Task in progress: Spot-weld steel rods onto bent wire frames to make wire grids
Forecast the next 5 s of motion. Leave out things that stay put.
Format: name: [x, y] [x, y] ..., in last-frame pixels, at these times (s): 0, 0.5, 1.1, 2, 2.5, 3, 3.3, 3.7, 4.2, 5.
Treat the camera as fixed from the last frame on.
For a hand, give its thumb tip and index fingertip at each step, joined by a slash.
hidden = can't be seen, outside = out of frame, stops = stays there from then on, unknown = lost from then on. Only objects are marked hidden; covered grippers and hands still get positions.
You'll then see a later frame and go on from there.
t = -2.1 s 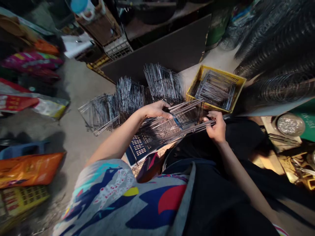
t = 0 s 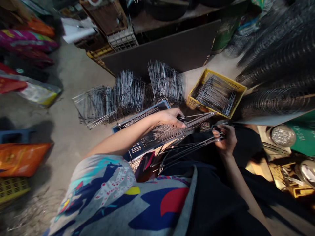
bunch of bent wire frames: [185, 136] [186, 136] [188, 131] [183, 130] [182, 134] [186, 143] [186, 145] [187, 147] [186, 147] [186, 151]
left hand: [187, 128]/[183, 126] [187, 132]/[183, 128] [183, 132]/[183, 128] [177, 129]/[175, 127] [181, 130]/[179, 130] [169, 113]/[165, 114] [165, 106]/[160, 108] [168, 100]/[160, 104] [170, 103]/[164, 106] [170, 103]/[165, 105]
right hand: [213, 132]/[219, 127] [210, 130]/[219, 123] [208, 124]/[215, 116] [208, 121]/[209, 118] [207, 124]/[203, 118] [211, 136]/[210, 131] [211, 135]/[209, 131] [209, 136]/[208, 133] [207, 139]/[209, 138] [209, 148]/[208, 149]

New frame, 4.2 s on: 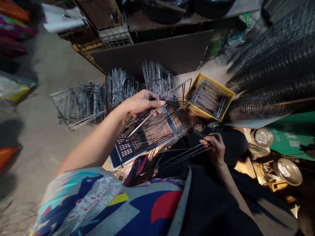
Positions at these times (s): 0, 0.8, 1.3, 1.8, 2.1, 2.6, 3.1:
bunch of bent wire frames: [183, 149] [182, 153] [189, 145] [215, 109] [221, 98] [212, 85] [205, 97]
left hand: [168, 106]/[162, 108] [169, 105]/[163, 107] [162, 96]/[156, 101] [154, 83]/[147, 88] [156, 72]/[150, 79] [164, 63]/[160, 72] [162, 66]/[158, 74]
right hand: [202, 141]/[204, 140] [204, 150]/[203, 151] [211, 146]/[215, 147] [235, 116]/[237, 113] [246, 88]/[252, 92] [225, 83]/[226, 92] [219, 91]/[215, 99]

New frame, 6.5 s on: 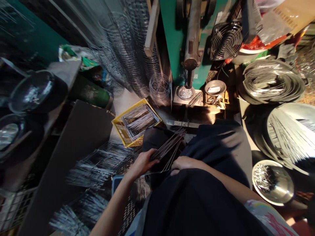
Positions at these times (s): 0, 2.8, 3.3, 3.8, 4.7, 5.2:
bent rectangular wire frame: hidden [190, 141] [199, 141] [194, 137] [194, 137] [196, 135]
straight steel rod: hidden hidden [243, 131] [210, 136] [197, 139] [197, 135]
left hand: [157, 160]/[158, 153] [162, 159]/[159, 145] [169, 160]/[166, 143] [164, 161]/[161, 143] [161, 167]/[158, 147] [163, 167]/[160, 145]
right hand: [174, 174]/[176, 172] [301, 152]/[290, 146] [250, 174]/[246, 148] [216, 167]/[210, 148] [202, 171]/[194, 152] [203, 170]/[195, 151]

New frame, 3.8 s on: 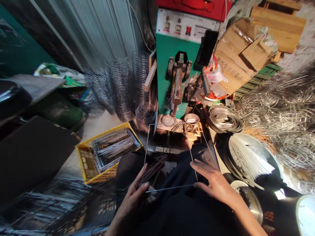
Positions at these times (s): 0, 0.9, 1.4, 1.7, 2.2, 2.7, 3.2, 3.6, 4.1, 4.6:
bent rectangular wire frame: [178, 156] [178, 155] [179, 153] [179, 151] [178, 149] [179, 147] [178, 147] [170, 112] [166, 102] [166, 100]
straight steel rod: [191, 154] [180, 158] [181, 154] [181, 152] [180, 150] [181, 149] [180, 148] [173, 112] [169, 101] [170, 99]
left hand: [150, 183]/[146, 166] [147, 188]/[143, 168] [148, 188]/[145, 167] [148, 185]/[145, 165] [150, 181]/[146, 163] [153, 181]/[146, 164] [153, 178]/[146, 162] [153, 133]/[147, 122] [151, 117]/[146, 110] [151, 115]/[146, 108]
right hand: [198, 184]/[191, 165] [186, 191]/[178, 170] [187, 189]/[179, 169] [187, 186]/[179, 167] [185, 183]/[179, 164] [185, 184]/[180, 164] [184, 180]/[179, 162] [179, 133]/[181, 121] [179, 116]/[182, 109] [178, 114]/[181, 108]

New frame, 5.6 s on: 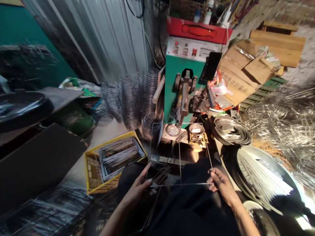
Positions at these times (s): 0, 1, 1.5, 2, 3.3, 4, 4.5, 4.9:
bent rectangular wire frame: [179, 154] [192, 142] [194, 145] [188, 145] [179, 137] [176, 132] [176, 133] [177, 130]
straight steel rod: [180, 156] [193, 145] [194, 148] [188, 149] hidden hidden hidden hidden
small metal piece: hidden hidden hidden hidden [215, 163] [178, 134] [178, 135] [180, 132]
left hand: [153, 179]/[152, 163] [165, 135]/[157, 140] [182, 144]/[179, 147] [174, 144]/[172, 147] [171, 141]/[169, 145] [167, 144]/[167, 147] [167, 144]/[169, 147] [169, 143]/[170, 145]
right hand: [210, 172]/[209, 174] [239, 173]/[237, 168] [244, 223]/[248, 227] unknown

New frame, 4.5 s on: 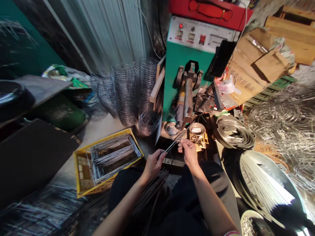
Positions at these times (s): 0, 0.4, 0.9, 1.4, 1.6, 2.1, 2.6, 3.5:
bent rectangular wire frame: [176, 139] [178, 136] [178, 136] [176, 138] [176, 137] [179, 136] [170, 150] [101, 162]
small metal piece: [179, 141] [182, 138] [182, 136] [181, 134] [183, 135] [185, 132] hidden hidden
left hand: [166, 153]/[167, 156] [168, 152]/[170, 153] [168, 149]/[170, 152] [167, 146]/[169, 149] [170, 147]/[171, 150] [172, 140]/[173, 144] [161, 158]/[161, 160] [93, 173]/[93, 177]
right hand: [181, 140]/[180, 143] [182, 138]/[182, 142] [182, 136]/[182, 140] [182, 134]/[182, 137] [184, 134]/[184, 138] [187, 130]/[187, 136] [178, 180]/[180, 183] [173, 190]/[173, 191]

